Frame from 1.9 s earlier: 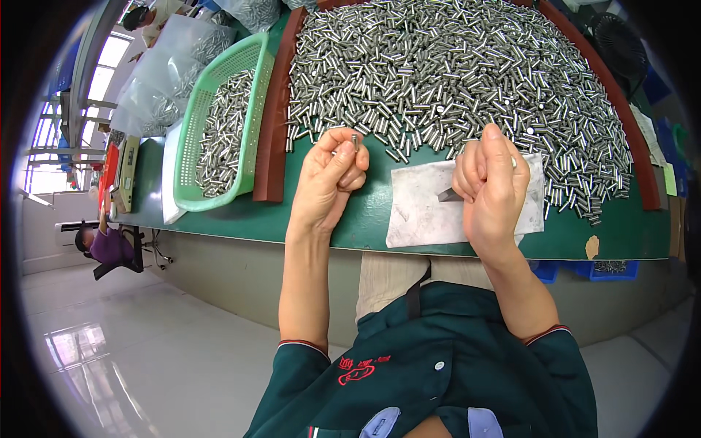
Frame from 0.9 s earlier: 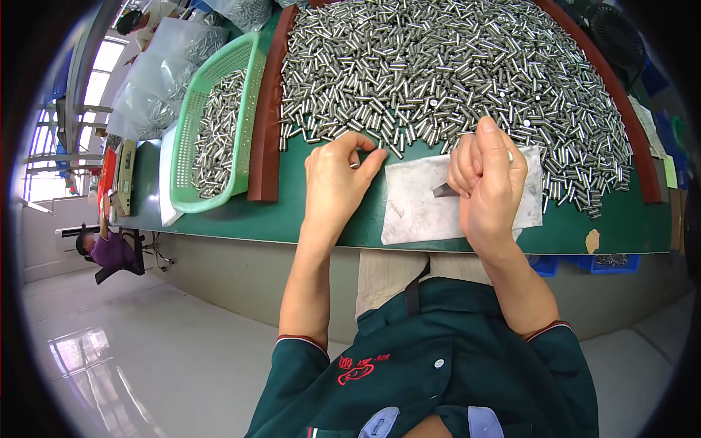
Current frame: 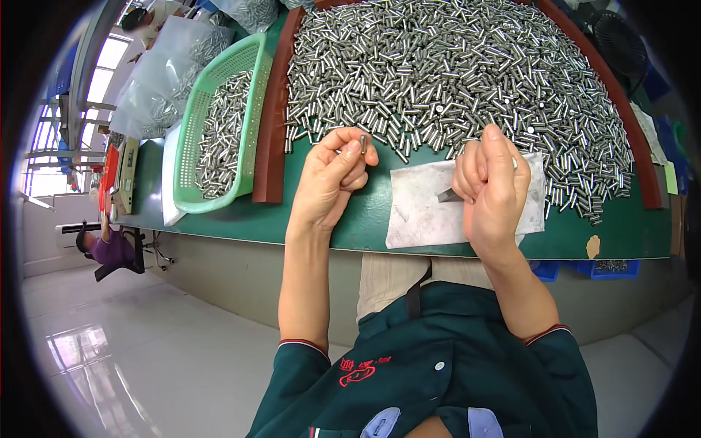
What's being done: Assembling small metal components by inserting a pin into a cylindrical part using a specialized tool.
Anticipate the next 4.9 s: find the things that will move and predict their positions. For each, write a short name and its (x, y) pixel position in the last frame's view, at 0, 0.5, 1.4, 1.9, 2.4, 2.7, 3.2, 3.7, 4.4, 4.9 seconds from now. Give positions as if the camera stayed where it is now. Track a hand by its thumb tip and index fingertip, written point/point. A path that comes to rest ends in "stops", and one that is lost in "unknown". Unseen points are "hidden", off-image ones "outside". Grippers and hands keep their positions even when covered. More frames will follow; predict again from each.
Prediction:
small steel cylinder: hidden hidden (373, 135) (364, 137) (361, 138) (354, 139) (352, 142) hidden hidden hidden
left hand: (352, 142)/(363, 138) (368, 136)/(365, 150) (367, 140)/(364, 145) (354, 140)/(362, 134) (349, 136)/(366, 133) (341, 132)/(366, 129) (336, 131)/(353, 136) (202, 122)/(186, 117) (357, 156)/(349, 155) (349, 151)/(343, 144)

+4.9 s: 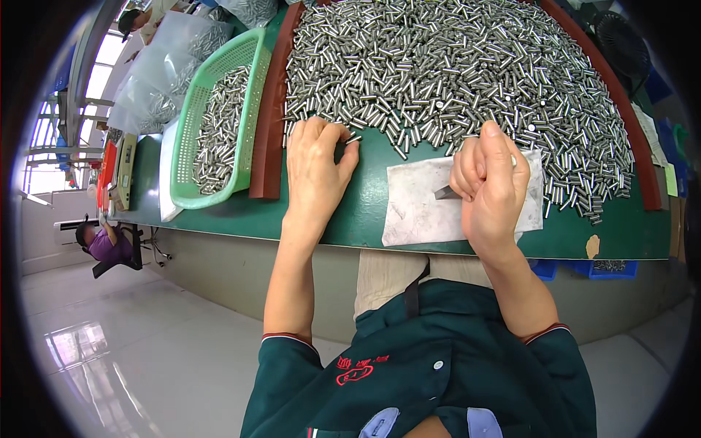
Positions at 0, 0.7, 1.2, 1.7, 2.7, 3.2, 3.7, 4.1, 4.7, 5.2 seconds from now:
pair of small steel cylinders: (353, 139) (365, 132) (348, 122) (352, 125) hidden hidden hidden hidden hidden hidden
small steel cylinder: hidden hidden hidden hidden hidden hidden (362, 114) (362, 115) (348, 109) (388, 159)
left hand: (347, 146)/(341, 139) (362, 136)/(361, 132) (347, 124)/(348, 120) (340, 118)/(363, 114) (351, 129)/(356, 122) (356, 129)/(356, 122) (361, 122)/(361, 114) (361, 121)/(361, 112) (335, 106)/(346, 105) (395, 160)/(391, 160)

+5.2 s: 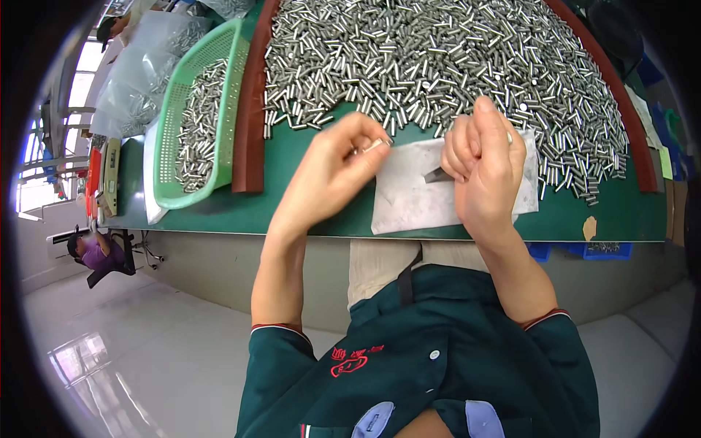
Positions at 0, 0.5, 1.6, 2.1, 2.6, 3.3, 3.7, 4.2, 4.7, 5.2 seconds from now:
metal blade tool: (438, 175) (441, 175) (431, 176) (436, 175) (448, 165) (465, 152) (451, 183) (459, 184) (454, 184) (447, 181)
small steel cylinder: (372, 146) (399, 177) (403, 180) (401, 181) (400, 181) (403, 180) (398, 177) (398, 176) (346, 138) hidden
left hand: (380, 146)/(375, 146) (403, 182)/(393, 178) (403, 185)/(393, 183) (403, 186)/(395, 181) (402, 185)/(394, 182) (404, 184)/(395, 183) (400, 181)/(393, 178) (400, 181)/(393, 178) (330, 134)/(345, 143) (355, 121)/(361, 133)
right hand: (480, 103)/(476, 148) (492, 104)/(485, 152) (458, 102)/(448, 151) (485, 99)/(475, 149) unknown

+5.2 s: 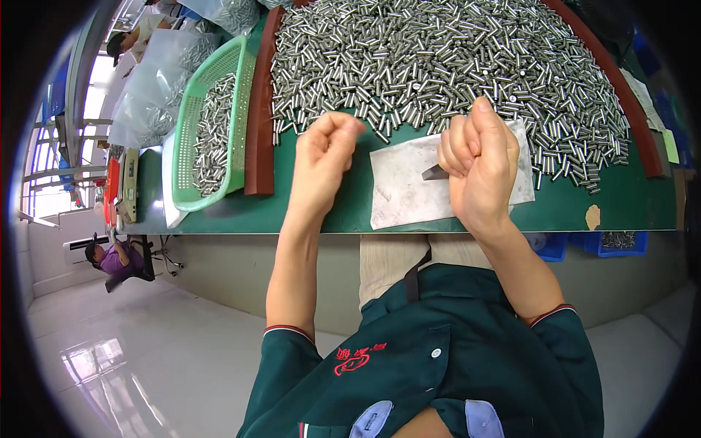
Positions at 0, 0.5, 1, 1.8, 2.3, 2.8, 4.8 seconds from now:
small steel cylinder: hidden (368, 135) (342, 131) hidden hidden hidden hidden
left hand: (352, 123)/(359, 135) (363, 137)/(361, 135) (334, 125)/(344, 131) (342, 121)/(338, 134) (350, 125)/(351, 124) (339, 124)/(353, 121) (342, 119)/(338, 122)

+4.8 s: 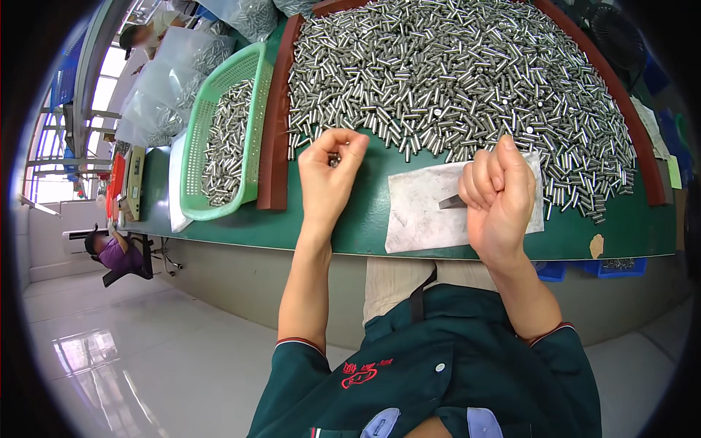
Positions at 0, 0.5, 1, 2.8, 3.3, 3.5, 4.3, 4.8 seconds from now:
metal blade tool: (452, 201) (452, 202) (452, 202) (452, 203) (445, 194) (439, 188) (433, 188) (427, 192)
small steel cylinder: hidden (386, 139) (356, 138) hidden hidden hidden hidden hidden
small steel cylinder: hidden hidden hidden (376, 150) (409, 191) (412, 192) stops
left hand: (362, 140)/(358, 143) (383, 147)/(373, 148) (352, 143)/(354, 141) (382, 153)/(382, 152) (408, 205)/(400, 186) (406, 197)/(400, 191) (404, 195)/(397, 194) (405, 196)/(397, 198)

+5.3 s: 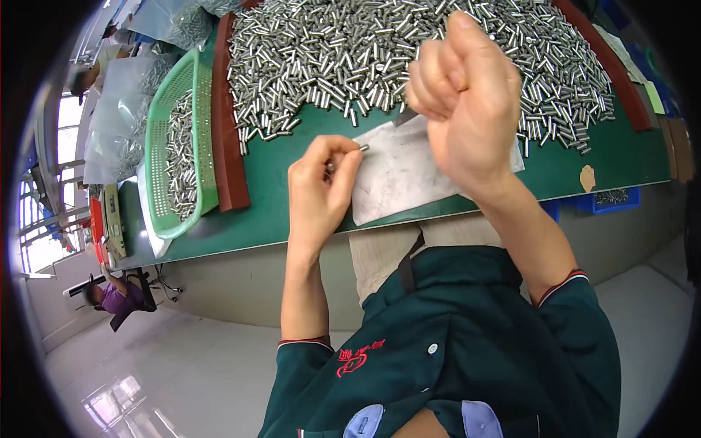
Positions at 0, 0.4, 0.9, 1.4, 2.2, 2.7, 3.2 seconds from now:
metal blade tool: (405, 114) (409, 78) (418, 75) (427, 70) (426, 78) (421, 82) (420, 84)
small steel cylinder: (361, 149) (312, 128) hidden hidden hidden hidden hidden
small steel cylinder: hidden hidden hidden (336, 111) (319, 111) hidden hidden
left hand: (354, 151)/(348, 153) (299, 132)/(318, 115) (339, 123)/(340, 116) (330, 115)/(330, 115) (308, 111)/(324, 101) (294, 105)/(304, 125) (362, 121)/(346, 119)
right hand: (464, 19)/(466, 83) outside/(477, 44) outside/(477, 44) outside/(478, 48) outside/(483, 50) outside/(481, 49) outside/(476, 49)

